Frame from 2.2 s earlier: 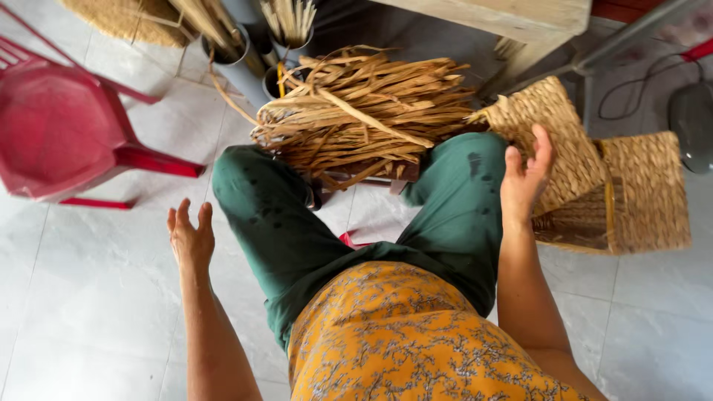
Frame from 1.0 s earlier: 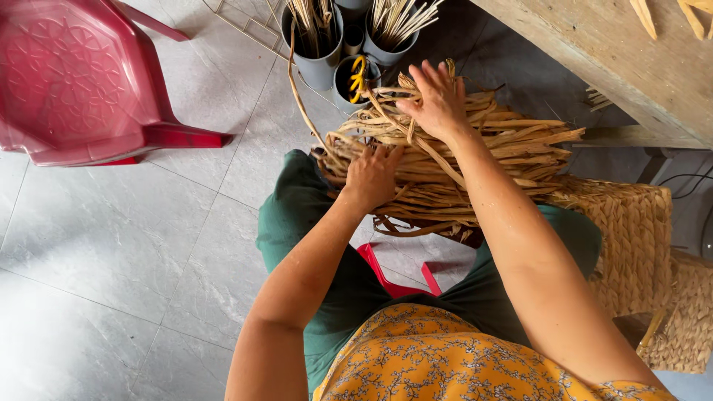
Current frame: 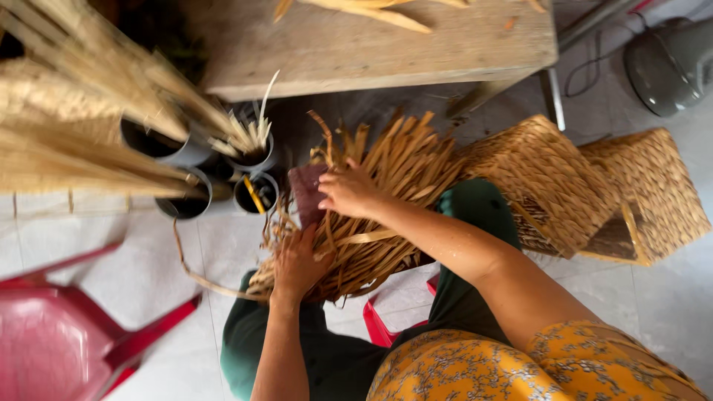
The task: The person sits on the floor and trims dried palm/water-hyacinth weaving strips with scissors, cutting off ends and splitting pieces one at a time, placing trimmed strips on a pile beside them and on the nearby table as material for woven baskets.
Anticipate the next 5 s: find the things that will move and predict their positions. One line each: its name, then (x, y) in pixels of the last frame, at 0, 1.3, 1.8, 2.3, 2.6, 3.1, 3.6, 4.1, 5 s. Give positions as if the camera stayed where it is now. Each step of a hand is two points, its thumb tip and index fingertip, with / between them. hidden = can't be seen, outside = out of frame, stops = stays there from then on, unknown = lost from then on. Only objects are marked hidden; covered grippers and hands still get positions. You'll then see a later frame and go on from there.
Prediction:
large tied bundle of dried strips: (362, 212) (377, 201) (377, 205) (361, 203) (354, 212) stops
left hand: (332, 254)/(312, 223) (341, 241)/(320, 215) (330, 244)/(316, 213) (306, 221)/(295, 201) (259, 291)/(260, 275) (261, 297)/(256, 284) (299, 335)/(289, 319) outside outside
right hand: (317, 209)/(321, 194) (331, 151)/(323, 145) (336, 154)/(330, 146) (362, 157)/(350, 131) (417, 160)/(402, 139) (338, 143)/(322, 131) (324, 251)/(312, 241) (317, 242)/(301, 228) outside

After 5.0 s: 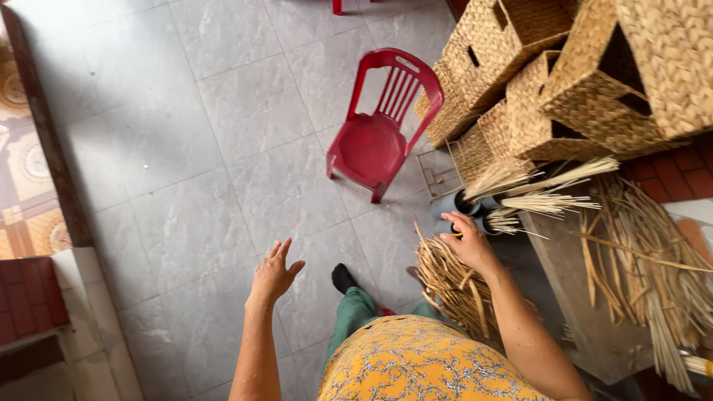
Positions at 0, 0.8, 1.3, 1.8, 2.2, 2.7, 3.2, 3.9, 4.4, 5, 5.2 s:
left hand: (306, 261)/(287, 235) (247, 193)/(247, 180) (214, 131)/(218, 122) (238, 16)/(244, 6) outside outside outside outside outside outside outside
right hand: (437, 232)/(440, 210) (394, 137)/(396, 119) (331, 64)/(333, 57) (354, 39)/(359, 33) outside outside outside outside outside outside outside

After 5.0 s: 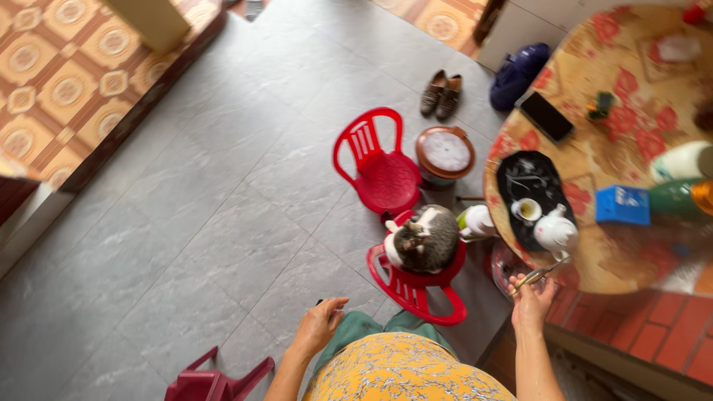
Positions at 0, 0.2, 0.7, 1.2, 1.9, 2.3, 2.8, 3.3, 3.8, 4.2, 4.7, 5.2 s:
large metal scissors: (537, 274) (450, 244) (236, 251) (113, 240) outside outside outside outside outside outside outside outside
left hand: (341, 313)/(345, 299) (311, 309)/(313, 295) (214, 348)/(209, 336) (161, 343)/(151, 341) outside outside outside outside outside outside outside outside
right hand: (518, 268)/(538, 259) (438, 260)/(461, 233) (247, 261)/(241, 243) (124, 245)/(127, 239) outside outside outside outside outside outside outside outside

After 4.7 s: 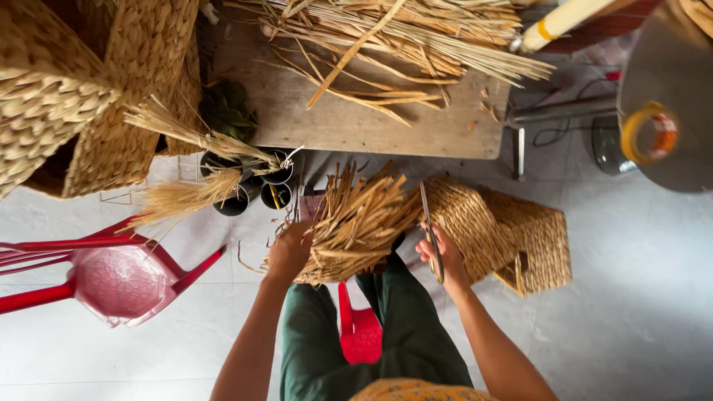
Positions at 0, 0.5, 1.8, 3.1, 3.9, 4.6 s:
large metal scissors: (430, 232) (401, 211) (415, 188) (442, 298) (392, 336) (428, 341)
handful of long dried strips: (368, 95) (368, 95) (366, 75) (383, 321) (362, 324) (364, 337)
left hand: (311, 234)/(311, 221) (327, 101)/(316, 85) (374, 87)/(402, 55) (388, 333)/(400, 316) (374, 334)/(377, 323) (374, 355)/(381, 332)
right hand: (421, 241)/(421, 224) (393, 216)/(400, 199) (423, 190)/(410, 176) (409, 314)/(430, 288) (373, 345)/(387, 331) (408, 336)/(424, 331)

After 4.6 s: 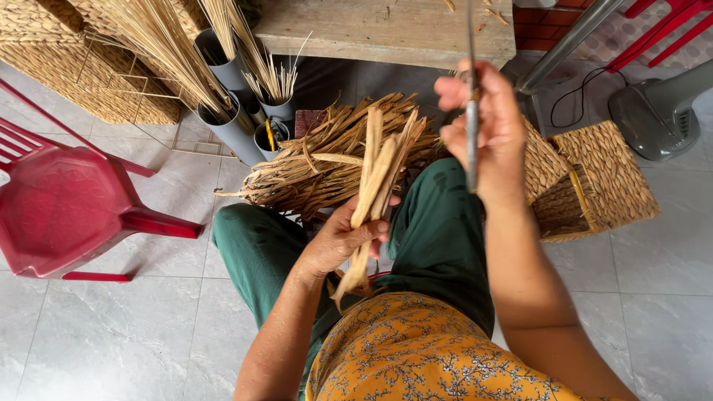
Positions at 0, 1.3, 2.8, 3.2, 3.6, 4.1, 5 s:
large metal scissors: (471, 111) (434, 118) (537, 250) (562, 239) (578, 230) (654, 236) (637, 235)
handful of long dried strips: (371, 200) outside outside stops
small woven basket: (537, 167) (537, 167) (537, 167) (537, 167) (497, 156) (517, 155) (537, 130)
larger woven basket: (590, 180) (590, 180) (590, 180) (590, 180) (598, 181) (647, 185) (648, 185)
left hand: (387, 228)/(397, 201) outside (338, 237)/(343, 232) (447, 206)/(450, 188) (481, 185)/(471, 177) (500, 177)/(496, 164) (522, 148)/(510, 135)
right hand: (439, 127)/(462, 65) (419, 129)/(426, 112) (530, 232)/(540, 239) (607, 235)/(582, 220) (609, 212)/(600, 208) (689, 208)/(683, 205) (678, 218)/(650, 208)

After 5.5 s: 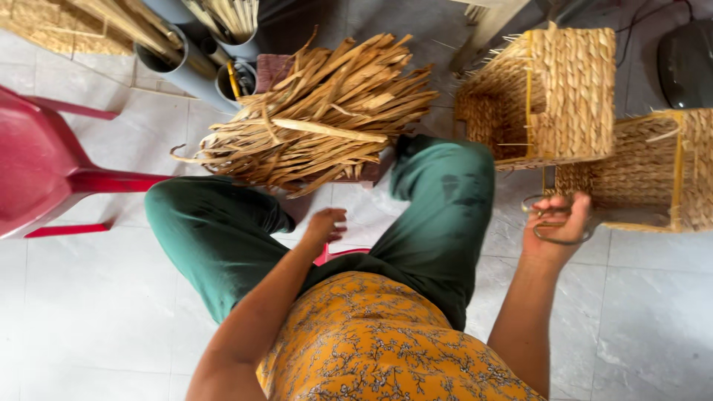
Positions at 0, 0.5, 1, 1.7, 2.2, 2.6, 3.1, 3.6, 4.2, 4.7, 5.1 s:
large metal scissors: (574, 217) (423, 70) (364, 55) (369, 11) (397, 67) (449, 93) (434, 83) (414, 118) (376, 157) (384, 152) (458, 110)
single thick dried strip: (329, 130) (329, 130) (329, 130) (329, 130) (335, 125) (321, 103) (372, 148) (360, 168) (360, 170) (363, 173) (134, 238)
bright red plastic chair: (340, 256) (350, 269) (364, 231) (367, 211) (361, 204) stops
left hand: (348, 212)/(350, 208) (378, 270)/(377, 264) (390, 243)/(389, 230) (384, 209)/(373, 198) (354, 127)/(350, 111) (324, 115)/(317, 97) (364, 158)/(376, 146) (357, 152)/(363, 135) (354, 151)/(353, 143) (365, 154)/(363, 146) (65, 244)/(43, 230)
right hand: (585, 198)/(577, 194) (400, 79)/(405, 69) (353, 76)/(349, 70) (355, 33)/(349, 19) (392, 93)/(383, 74) (431, 118)/(428, 93) (394, 129)/(407, 78) (384, 162)/(392, 100) (363, 194)/(368, 133) (371, 187)/(375, 146) (439, 126)/(436, 107)

